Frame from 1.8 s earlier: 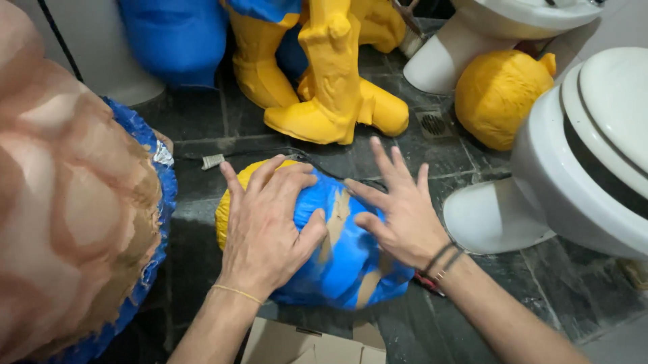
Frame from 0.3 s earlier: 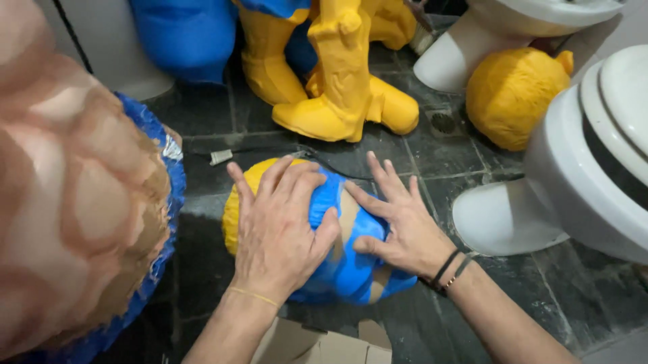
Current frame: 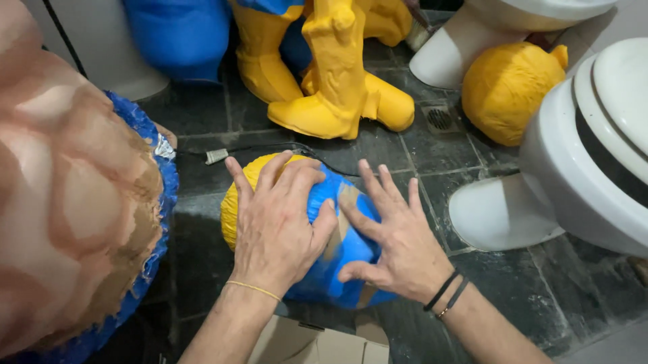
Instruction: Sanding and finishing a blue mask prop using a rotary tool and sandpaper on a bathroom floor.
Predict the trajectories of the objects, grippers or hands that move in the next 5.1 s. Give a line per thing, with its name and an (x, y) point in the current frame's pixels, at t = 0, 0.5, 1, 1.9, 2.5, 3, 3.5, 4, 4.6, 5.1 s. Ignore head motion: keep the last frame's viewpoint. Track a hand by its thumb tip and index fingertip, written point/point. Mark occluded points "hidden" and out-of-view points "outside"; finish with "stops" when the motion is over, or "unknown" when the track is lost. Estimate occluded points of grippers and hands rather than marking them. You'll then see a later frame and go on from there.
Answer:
left hand: (328, 206)/(318, 177) (326, 198)/(310, 168) (322, 189)/(301, 166) (322, 186)/(299, 166) (317, 180)/(293, 165) (328, 187)/(297, 158) (336, 192)/(300, 158) (332, 189)/(298, 157) (326, 185)/(297, 156) (331, 192)/(300, 154)
right hand: (335, 279)/(339, 200) (333, 267)/(345, 201) (297, 304)/(317, 230) (320, 279)/(333, 215) (324, 277)/(342, 220) (350, 352)/(358, 314) unknown

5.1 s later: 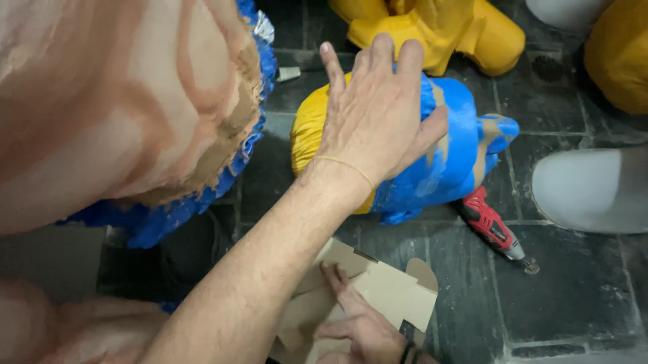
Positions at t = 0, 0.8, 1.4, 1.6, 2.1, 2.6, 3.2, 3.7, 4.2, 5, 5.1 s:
blue and yellow head mask: (404, 147) (408, 146) (442, 134) (436, 133) (440, 128) (449, 132) (454, 125) (454, 124) (456, 129) stops
left hand: (436, 111)/(410, 56) (436, 113)/(407, 57) (426, 115)/(388, 81) (413, 115)/(365, 82) (419, 125)/(376, 88) (428, 123)/(383, 79) (432, 126)/(392, 85) (433, 123)/(394, 84) (439, 126)/(401, 87) (441, 130)/(407, 90) (442, 131)/(408, 90)
right hand: (326, 359)/(316, 337) (348, 320)/(330, 296) (439, 240)/(453, 208) (470, 209)/(475, 178) (480, 175)/(470, 138) (471, 192)/(477, 163) (471, 161)/(473, 116) (458, 189)/(472, 151) (490, 203)/(476, 160) (492, 194)/(475, 152) (467, 195)/(461, 152)

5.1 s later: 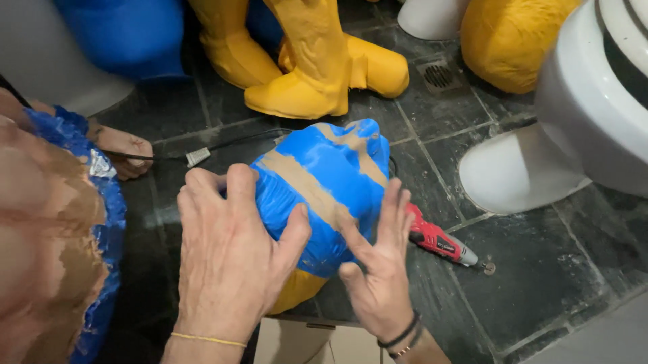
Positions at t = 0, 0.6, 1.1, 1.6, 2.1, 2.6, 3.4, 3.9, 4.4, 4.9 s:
blue and yellow head mask: (312, 204) (315, 205) (314, 201) (313, 204) (315, 203) (316, 208) (315, 214) (315, 216) (303, 225) (296, 233)
left hand: (299, 209)/(249, 182) (297, 209)/(246, 183) (298, 206)/(245, 178) (300, 201)/(244, 181) (301, 199)/(245, 178) (302, 205)/(247, 184) (301, 216)/(252, 188) (298, 227)/(257, 188) (294, 230)/(259, 182) (293, 239)/(260, 191)
right hand: (344, 265)/(337, 212) (362, 264)/(365, 218) (359, 264)/(367, 230) (315, 273)/(323, 213) (362, 278)/(368, 229) (346, 277)/(348, 221) (346, 285)/(355, 215) (305, 270)/(301, 191) (335, 269)/(308, 213) (326, 237)/(297, 170)

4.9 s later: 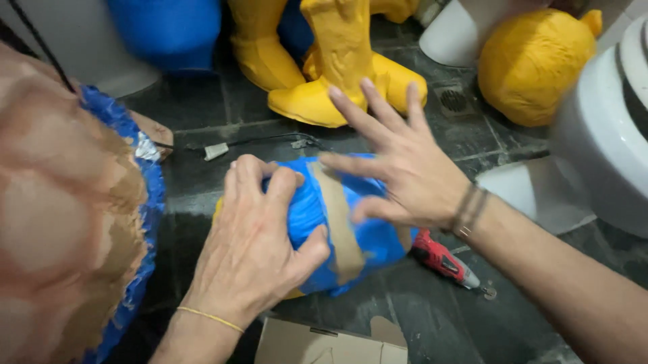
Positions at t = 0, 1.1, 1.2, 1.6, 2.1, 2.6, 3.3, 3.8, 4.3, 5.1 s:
blue and yellow head mask: (322, 224) (340, 214) (340, 213) (332, 211) (330, 213) (308, 217) (309, 212) (304, 228) (313, 281) (285, 234)
left hand: (319, 230)/(295, 182) (299, 202)/(274, 148) (290, 190)/(264, 140) (290, 183)/(261, 141) (293, 184)/(251, 148) (247, 188)/(219, 162) (246, 184)/(221, 164) (250, 192)/(220, 158) (269, 227)/(240, 204) (262, 133)/(259, 106)
right hand: (348, 233)/(326, 168) (490, 219)/(471, 209) (485, 241)/(474, 223) (382, 267)/(396, 225) (382, 292)/(383, 258) (426, 264)/(438, 220) (417, 256)/(431, 210) (430, 315)/(432, 286) unknown

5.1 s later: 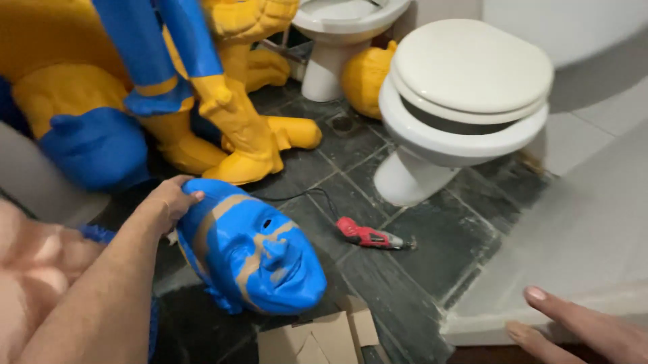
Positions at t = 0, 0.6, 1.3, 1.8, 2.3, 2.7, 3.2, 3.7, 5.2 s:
left hand: (205, 193)/(197, 179) (219, 197)/(215, 182) (233, 194)/(227, 177) (234, 194)/(227, 175) (228, 198)/(223, 177) (231, 194)/(228, 172) (233, 195)/(231, 176) (231, 195)/(230, 175) (240, 195)/(240, 175)
right hand: (543, 343)/(519, 318) outside outside outside (349, 342)/(335, 315) (317, 280)/(296, 256) (329, 289)/(309, 271) (319, 283)/(290, 263) (328, 294)/(296, 272)

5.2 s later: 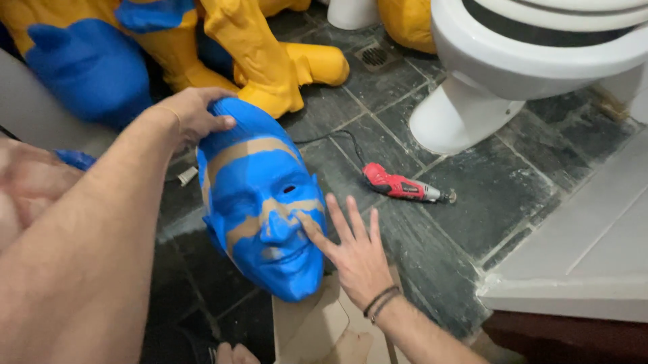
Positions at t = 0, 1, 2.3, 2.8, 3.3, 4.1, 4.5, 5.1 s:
blue and yellow head mask: (261, 197) (259, 200) (262, 208) (252, 221) (256, 223) (252, 223) (251, 223) (260, 228)
flattened cardboard box: (332, 326) (332, 326) (332, 326) (330, 326) (359, 325) (393, 300) stops
left hand: (237, 125)/(239, 101) (230, 131)/(230, 105) (228, 138)/(234, 113) (220, 144)/(228, 119) (218, 149)/(231, 123) (215, 152)/(225, 125) (217, 154)/(227, 125) (226, 159)/(235, 131)
right hand: (345, 251)/(305, 223) (358, 273)/(332, 226) (353, 290)/(332, 243) (377, 361)/(364, 328) outside/(399, 335) (429, 325)/(426, 290) outside/(415, 320) outside/(410, 327)

